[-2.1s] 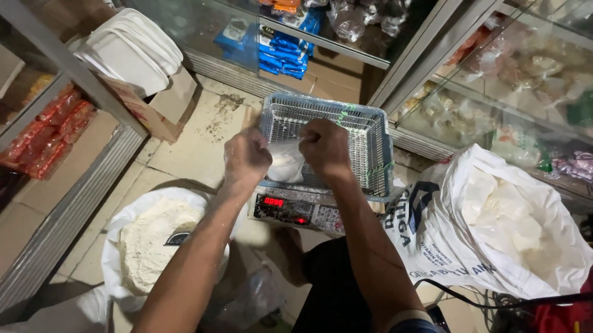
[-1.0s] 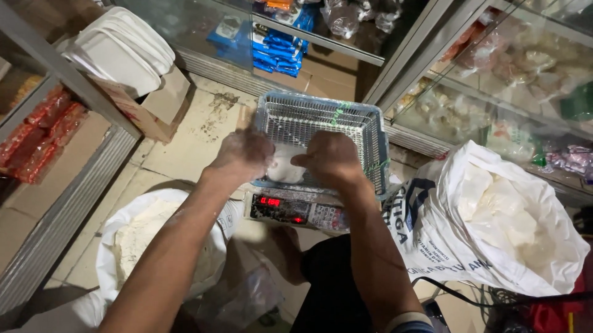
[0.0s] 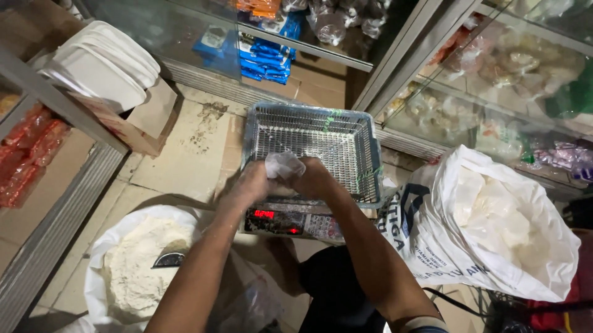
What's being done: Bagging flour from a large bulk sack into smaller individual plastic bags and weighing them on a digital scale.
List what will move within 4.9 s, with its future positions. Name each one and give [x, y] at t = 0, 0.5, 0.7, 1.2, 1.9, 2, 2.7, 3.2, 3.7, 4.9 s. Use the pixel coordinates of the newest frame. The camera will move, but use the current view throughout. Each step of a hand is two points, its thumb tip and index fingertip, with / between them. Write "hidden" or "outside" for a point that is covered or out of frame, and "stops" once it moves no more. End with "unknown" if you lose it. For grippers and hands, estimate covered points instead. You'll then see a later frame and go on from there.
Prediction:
small plastic bag filled with flour: [284, 178] [282, 178] [283, 174] [290, 176] [287, 179] [287, 179] [288, 174] [292, 168] [285, 179] [292, 174]
left hand: [276, 187]/[273, 177] [279, 185]/[280, 178] [287, 160]/[280, 156] [292, 170]/[294, 157] [293, 175]/[292, 166] [289, 172]/[289, 165] [291, 171]/[287, 172] [298, 164]/[295, 164] [292, 166]/[303, 154] [292, 175]/[290, 164]
right hand: [283, 186]/[291, 178] [281, 185]/[289, 177] [279, 176]/[285, 168] [287, 164]/[284, 151] [287, 174]/[276, 163] [286, 176]/[275, 163] [284, 158]/[278, 160] [294, 150]/[289, 172] [281, 169]/[274, 192] [311, 163]/[301, 165]

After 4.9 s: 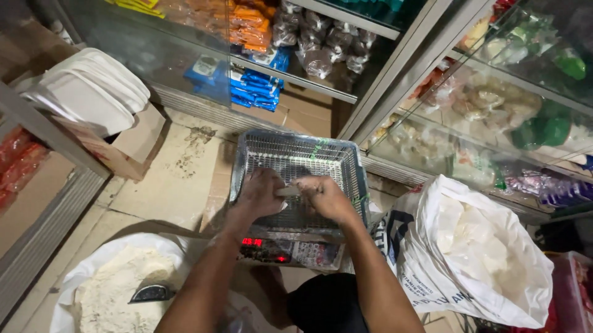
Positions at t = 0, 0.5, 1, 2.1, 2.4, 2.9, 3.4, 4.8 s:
small plastic bag filled with flour: [283, 198] [288, 178] [288, 191] [265, 193] [265, 195] [268, 203] [268, 200] [278, 211]
left hand: [283, 197]/[280, 187] [288, 167]/[286, 173] [305, 149]/[308, 152] [264, 189]/[268, 184] [267, 187]/[266, 179] [271, 189]/[261, 176] [269, 182]/[265, 176] [286, 189]/[291, 192]
right hand: [302, 188]/[292, 189] [310, 182]/[302, 179] [307, 165]/[299, 166] [271, 192]/[272, 170] [272, 189]/[277, 175] [274, 188]/[279, 176] [271, 188]/[273, 190] [258, 200]/[265, 190]

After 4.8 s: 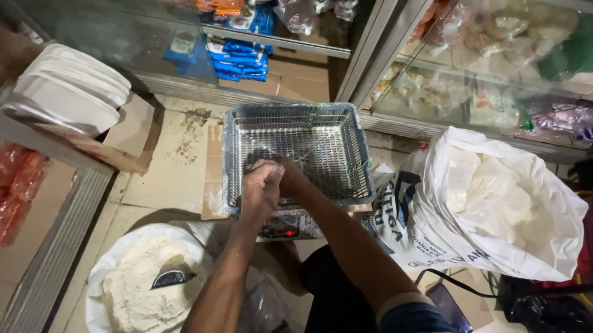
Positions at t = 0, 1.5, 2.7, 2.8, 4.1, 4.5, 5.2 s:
small plastic bag filled with flour: [277, 190] [303, 194] [471, 208] [442, 191] hidden hidden hidden
printed pack of plastic bags: [263, 305] [263, 305] hidden hidden hidden hidden outside
left hand: [279, 167]/[285, 169] [305, 185]/[282, 163] [459, 230]/[469, 228] [416, 212]/[417, 211] outside/[104, 320] outside outside
right hand: [257, 180]/[263, 169] [312, 191]/[317, 169] [479, 206]/[479, 201] [446, 194]/[447, 181] [254, 302]/[251, 295] [245, 308]/[246, 286] [219, 317]/[218, 316]

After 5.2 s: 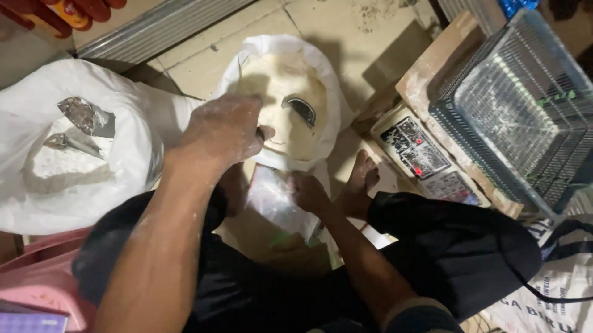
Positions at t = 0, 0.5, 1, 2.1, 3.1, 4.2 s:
printed pack of plastic bags: [278, 199] [291, 162] [317, 161] [347, 149] [357, 145] [339, 117]
left hand: [265, 132]/[256, 115] [275, 144]/[264, 122] [288, 132]/[284, 120] [341, 128]/[340, 100] [343, 86]/[345, 94] [328, 145]/[327, 137]
right hand: [294, 186]/[293, 184] [307, 150]/[324, 148] [360, 167]/[357, 149] [343, 136]/[345, 133] [338, 138]/[344, 141] [467, 118]/[475, 102]

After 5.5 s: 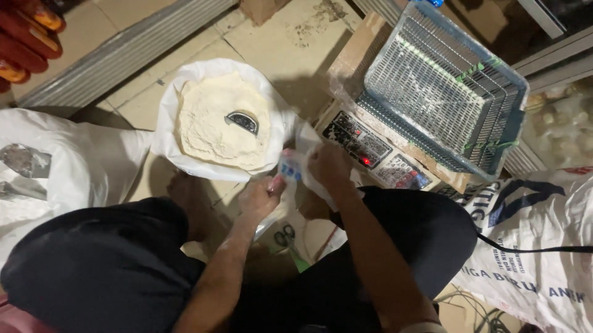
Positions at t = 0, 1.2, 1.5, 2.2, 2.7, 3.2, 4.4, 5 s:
printed pack of plastic bags: [285, 185] [259, 245] [273, 248] [319, 248] [319, 248] hidden hidden hidden
clear empty plastic bag: [315, 162] [220, 164] [242, 159] [289, 161] [307, 169] [365, 67] outside outside
clear empty plastic bag: hidden hidden hidden hidden [276, 177] [298, 203] [273, 197] [273, 197]
left hand: [281, 180]/[275, 186] [213, 146]/[212, 160] [231, 154]/[233, 159] [282, 170]/[271, 166] [282, 177]/[281, 174] [134, 74]/[119, 76] [259, 12]/[266, 2] outside/[239, 2]
right hand: [314, 157]/[320, 163] [279, 237]/[261, 233] [301, 223]/[296, 213] [317, 185]/[305, 171] [322, 160]/[326, 162] [436, 31]/[433, 35] outside [346, 15]/[337, 17]

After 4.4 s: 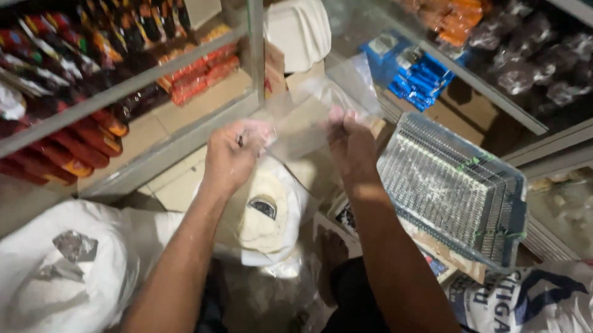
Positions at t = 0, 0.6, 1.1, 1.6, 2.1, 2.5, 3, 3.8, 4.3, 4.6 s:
clear empty plastic bag: [315, 111] [297, 123] [309, 113] [308, 121] [307, 127] [297, 136] [270, 140] [278, 151] stops
left hand: [265, 138]/[271, 131] [245, 126]/[250, 133] [247, 136]/[245, 137] [248, 135]/[244, 124] [257, 124]/[263, 129] [258, 118]/[265, 130] [276, 132]/[271, 129] [280, 149]/[283, 143] [274, 146]/[280, 151] [273, 147]/[276, 157]
right hand: [349, 116]/[347, 117] [336, 128]/[329, 130] [349, 119]/[352, 119] [352, 128]/[355, 127] [345, 128]/[347, 126] [323, 138]/[323, 138] [276, 150]/[279, 141] [292, 149]/[287, 145] stops

